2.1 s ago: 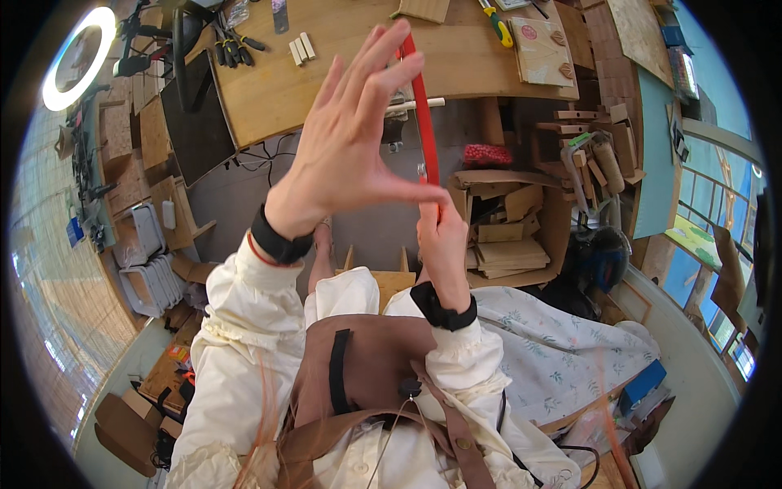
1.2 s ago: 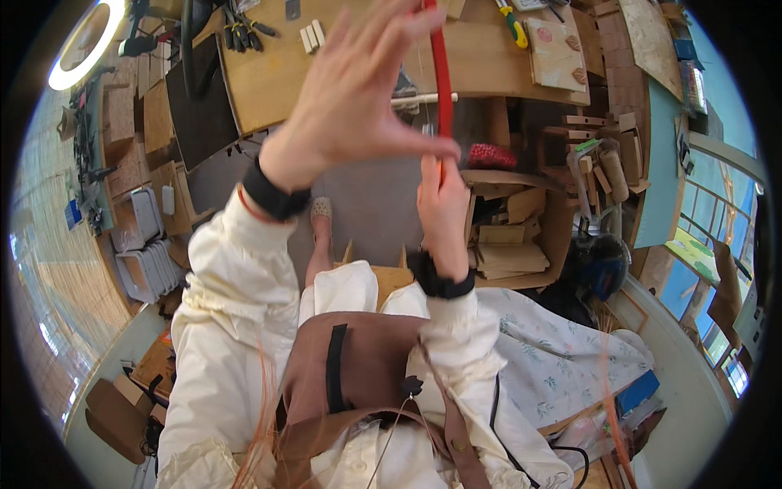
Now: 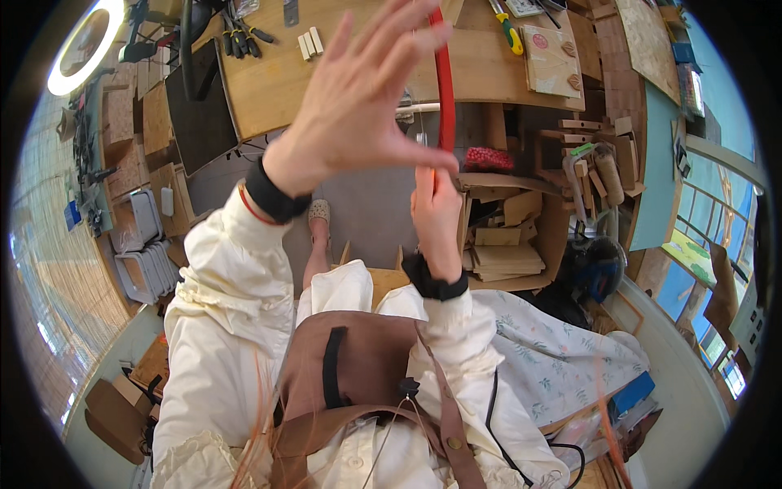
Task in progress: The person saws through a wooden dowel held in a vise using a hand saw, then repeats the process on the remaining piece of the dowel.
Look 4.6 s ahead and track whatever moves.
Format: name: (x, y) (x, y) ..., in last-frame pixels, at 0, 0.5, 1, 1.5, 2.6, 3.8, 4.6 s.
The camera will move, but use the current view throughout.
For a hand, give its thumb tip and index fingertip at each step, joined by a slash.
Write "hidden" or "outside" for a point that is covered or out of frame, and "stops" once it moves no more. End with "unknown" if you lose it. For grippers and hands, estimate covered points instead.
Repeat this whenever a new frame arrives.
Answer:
red coping saw with orange handle: (447, 104) (441, 157) (429, 105) (428, 111) (412, 122) (379, 98) (378, 114)
long wooden dowel: (413, 109) (413, 109) (413, 109) (413, 109) (395, 112) (413, 109) (410, 111)
left hand: (444, 157)/(454, 34) (448, 233)/(456, 108) (389, 135)/(389, 84) (396, 133)/(389, 84) (437, 115)/(435, 103) (435, 110)/(431, 103) (429, 108)/(424, 103)
right hand: (421, 175)/(420, 186) (426, 217)/(426, 223) (422, 171)/(422, 184) (420, 179)/(419, 192) (422, 191)/(423, 205) (414, 167)/(417, 179) (415, 183)/(418, 195)

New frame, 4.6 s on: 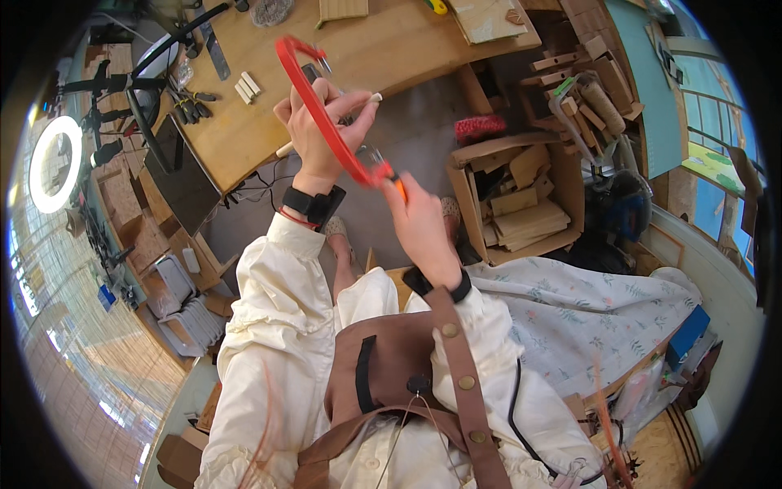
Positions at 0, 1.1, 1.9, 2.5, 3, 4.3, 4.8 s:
red coping saw with orange handle: (328, 130) (341, 144) (327, 141) (322, 142) (318, 122) (352, 153) (323, 122)
right hand: (384, 183)/(395, 192) (389, 201)/(397, 209) (385, 193)/(396, 202) (385, 193)/(392, 201) (382, 181)/(391, 189) (395, 210)/(403, 220) (380, 171)/(389, 179)

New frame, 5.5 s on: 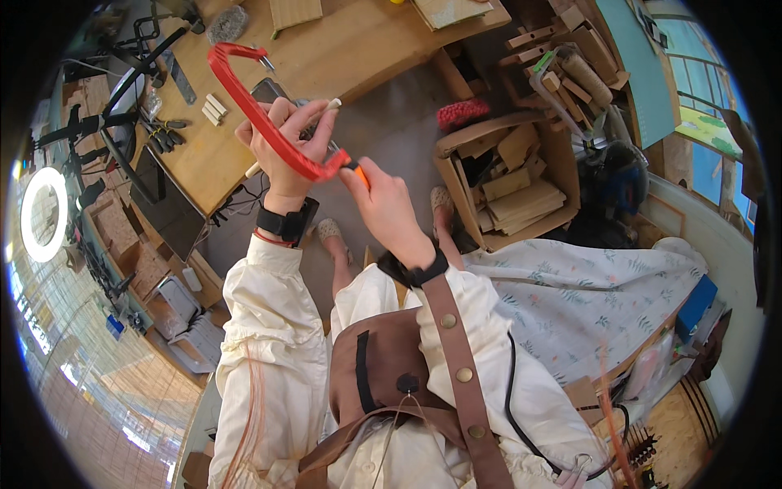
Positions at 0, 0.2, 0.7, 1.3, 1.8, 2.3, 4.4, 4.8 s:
red coping saw with orange handle: (269, 132) (283, 159) (272, 136) (269, 165) (260, 168) (264, 166) (287, 173) (270, 168)
right hand: (349, 177)/(362, 183) (359, 198)/(374, 202) (349, 173)/(362, 177) (349, 178)/(365, 178) (346, 172)/(364, 170) (346, 170)/(363, 173) (360, 182)/(374, 181) (350, 176)/(363, 175)

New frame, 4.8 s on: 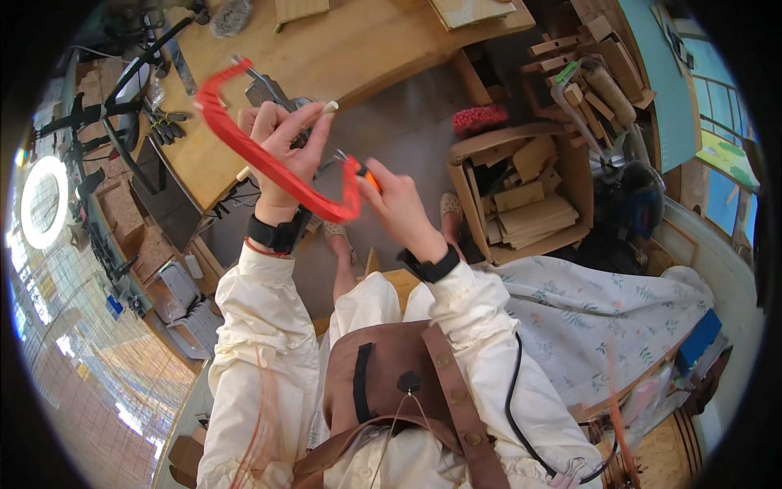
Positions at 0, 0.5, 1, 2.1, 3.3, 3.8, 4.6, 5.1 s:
red coping saw with orange handle: (269, 166) (283, 157) (276, 135) (308, 131) (374, 123) (330, 19) (304, 21) (304, 21)
long wooden dowel: (287, 141) (290, 142) (289, 140) (270, 147) (221, 177) (221, 177) (209, 180) (243, 159)
short wooden dowel piece: hidden hidden hidden hidden (328, 110) (190, 120) (191, 127) (191, 127)
left hand: (326, 115)/(321, 109) (326, 113)/(324, 103) (337, 115)/(330, 112) (335, 116)/(327, 109) (346, 110)/(338, 104) (193, 120)/(191, 122) (274, 169)/(273, 159) (289, 149)/(293, 140)
right hand: (352, 181)/(367, 181) (356, 185)/(371, 187) (352, 174)/(364, 176) (357, 179)/(366, 182) (388, 186)/(392, 199) (409, 50)/(427, 55) (337, 174)/(359, 159) (339, 174)/(353, 170)

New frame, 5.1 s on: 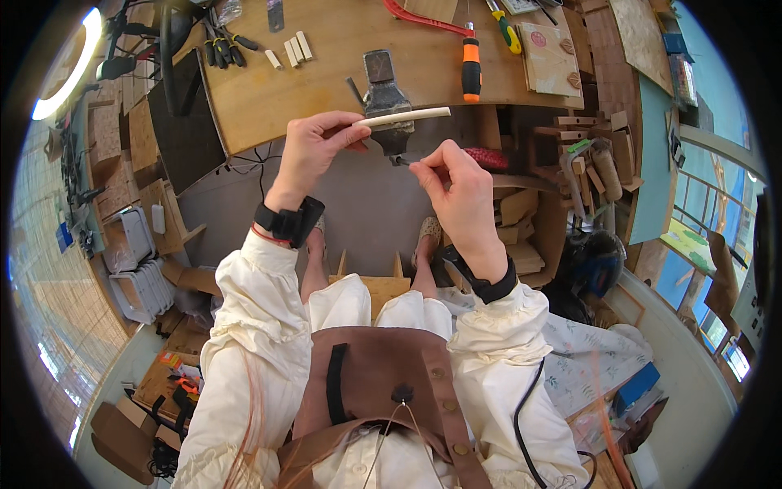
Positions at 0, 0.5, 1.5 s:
left hand: (359, 127)/(363, 121) (361, 130)/(359, 130) (391, 144)/(369, 133)
right hand: (413, 169)/(431, 170) (424, 160)/(437, 165) (375, 155)/(384, 136)

